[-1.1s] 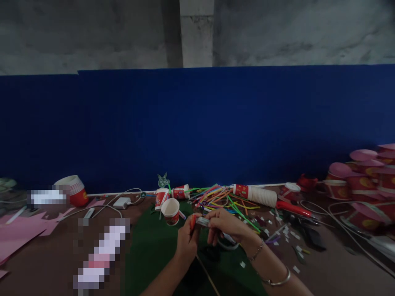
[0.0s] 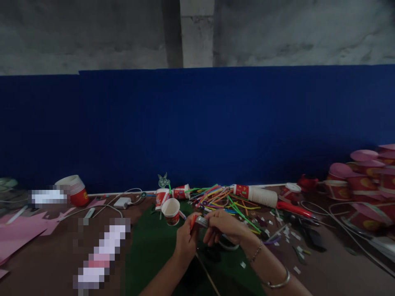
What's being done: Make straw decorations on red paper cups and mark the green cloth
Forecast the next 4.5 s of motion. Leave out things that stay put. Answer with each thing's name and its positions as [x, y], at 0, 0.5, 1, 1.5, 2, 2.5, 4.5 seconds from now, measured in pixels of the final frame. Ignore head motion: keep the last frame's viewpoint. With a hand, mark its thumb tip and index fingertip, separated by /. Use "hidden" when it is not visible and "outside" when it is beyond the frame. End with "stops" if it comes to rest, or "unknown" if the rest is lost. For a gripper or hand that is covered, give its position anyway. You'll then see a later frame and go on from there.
bunch of red and orange straws: [193, 223] [193, 222] [188, 218] [193, 220] [191, 219] [195, 222] [203, 221]
small clear tape roll: [202, 221] [203, 222] [202, 217] [205, 217] [204, 218] [207, 220] [212, 218]
left hand: [198, 223]/[201, 215] [199, 223]/[201, 216] [198, 219]/[196, 210] [202, 221]/[201, 222] [202, 219]/[199, 223] [202, 222]/[201, 227] [207, 223]/[210, 223]
right hand: [209, 225]/[204, 229] [209, 228]/[203, 229] [205, 227]/[204, 227] [213, 227]/[209, 227] [209, 226]/[200, 215] [210, 225]/[202, 216] [209, 221]/[208, 225]

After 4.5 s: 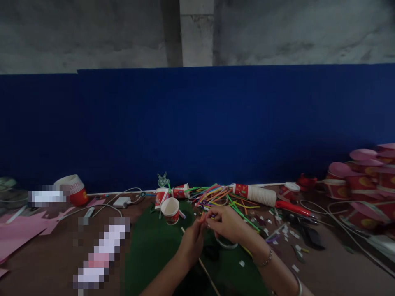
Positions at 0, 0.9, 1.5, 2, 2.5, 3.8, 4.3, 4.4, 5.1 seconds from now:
bunch of red and orange straws: [202, 220] [206, 224] [203, 220] [203, 222] [202, 221] [198, 217] [192, 214] [191, 213] [198, 216]
small clear tape roll: [210, 217] [211, 208] [211, 215] hidden hidden [206, 217] [209, 211] [209, 210] [204, 218]
left hand: [206, 223]/[209, 222] [210, 224]/[214, 230] [208, 222]/[210, 228] [207, 228]/[209, 223] [204, 229]/[206, 223] [202, 218]/[203, 226] [196, 214]/[198, 225] [195, 212]/[198, 222] [199, 219]/[202, 225]
right hand: [208, 220]/[207, 224] [208, 212]/[206, 202] [208, 218]/[204, 222] [207, 219]/[203, 223] [206, 219]/[207, 223] [206, 221]/[200, 201] [208, 215]/[205, 200] [209, 211]/[206, 199] [208, 214]/[199, 205]

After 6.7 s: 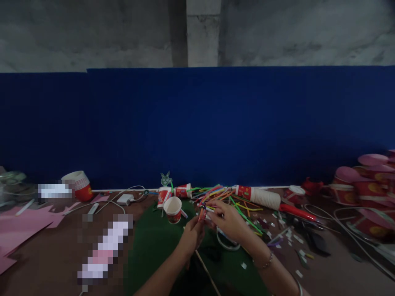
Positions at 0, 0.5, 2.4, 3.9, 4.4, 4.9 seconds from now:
bunch of red and orange straws: [201, 220] [200, 229] [205, 229] [202, 217] stops
right hand: [208, 213]/[205, 205] [210, 216]/[204, 206] [214, 228]/[208, 226] [214, 223]/[205, 206] stops

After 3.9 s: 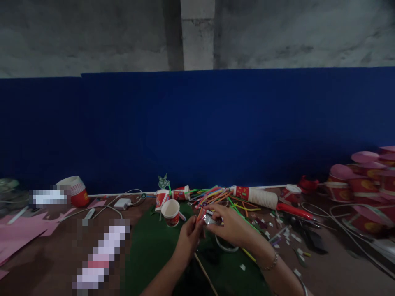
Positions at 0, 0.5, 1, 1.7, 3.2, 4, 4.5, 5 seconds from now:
bunch of red and orange straws: [200, 220] [200, 219] [199, 219] [199, 224] [212, 240] [204, 227] [201, 219] [201, 218]
left hand: [205, 219]/[203, 230] [204, 221]/[201, 228] [204, 219]/[204, 225] [205, 219]/[204, 225] [219, 238]/[214, 254] [208, 228]/[207, 236] [204, 219]/[201, 229] [203, 216]/[202, 224]
right hand: [212, 226]/[203, 208] [209, 226]/[201, 210] [209, 224]/[202, 209] [212, 223]/[204, 209] [215, 231]/[201, 219] [205, 217]/[202, 210] [211, 227]/[204, 216] [214, 228]/[205, 214]

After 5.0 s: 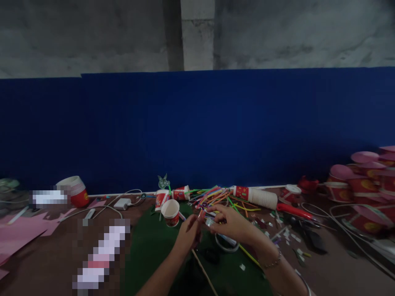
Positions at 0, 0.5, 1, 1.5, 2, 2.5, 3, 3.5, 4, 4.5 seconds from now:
bunch of red and orange straws: [201, 218] [200, 219] [211, 236] [213, 239] [199, 229] [191, 238] [192, 219] [188, 215] [191, 215] [192, 220]
small clear tape roll: [210, 220] [211, 220] [209, 217] [208, 219] [204, 220] [209, 223] [202, 222] [198, 217] [199, 219] [202, 223]
black-handled scissors: [209, 254] [209, 254] [209, 254] [209, 254] [209, 254] [209, 254] [203, 249] [206, 219] [210, 189] [215, 201]
left hand: [203, 216]/[202, 224] [205, 217]/[203, 229] [216, 233]/[207, 245] [218, 237]/[211, 250] [204, 219]/[203, 227] [201, 217]/[201, 223] [197, 213]/[197, 223] [193, 211]/[193, 218] [195, 214]/[196, 215] [198, 218]/[198, 220]
right hand: [214, 228]/[205, 214] [218, 229]/[206, 214] [216, 224]/[206, 212] [209, 220]/[205, 211] [208, 227]/[212, 220] [215, 232]/[211, 223] [213, 254]/[207, 249] unknown

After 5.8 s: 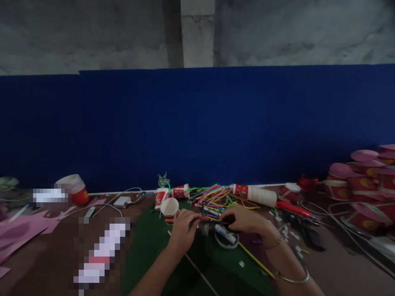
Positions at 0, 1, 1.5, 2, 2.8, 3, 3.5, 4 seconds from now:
bunch of red and orange straws: [195, 220] [196, 230] [201, 233] [201, 233] [201, 235] [202, 236] [204, 232] [205, 239]
small clear tape roll: [205, 229] hidden hidden hidden [190, 210] stops
black-handled scissors: [221, 220] [211, 213] [215, 221] [216, 219] [219, 226] [220, 228] [223, 235] [223, 235]
left hand: [199, 218]/[203, 218] [195, 212]/[193, 210] [200, 215]/[196, 213] [202, 218]/[200, 216] [205, 221]/[200, 218] [206, 221]/[200, 213] [205, 220]/[199, 213] [206, 226]/[209, 220]
right hand: [233, 227]/[220, 226] [219, 222]/[213, 215] [224, 230]/[218, 222] [223, 228]/[217, 219] [198, 215]/[201, 220] [201, 217]/[203, 220] [202, 214]/[205, 220] [204, 205]/[206, 215]

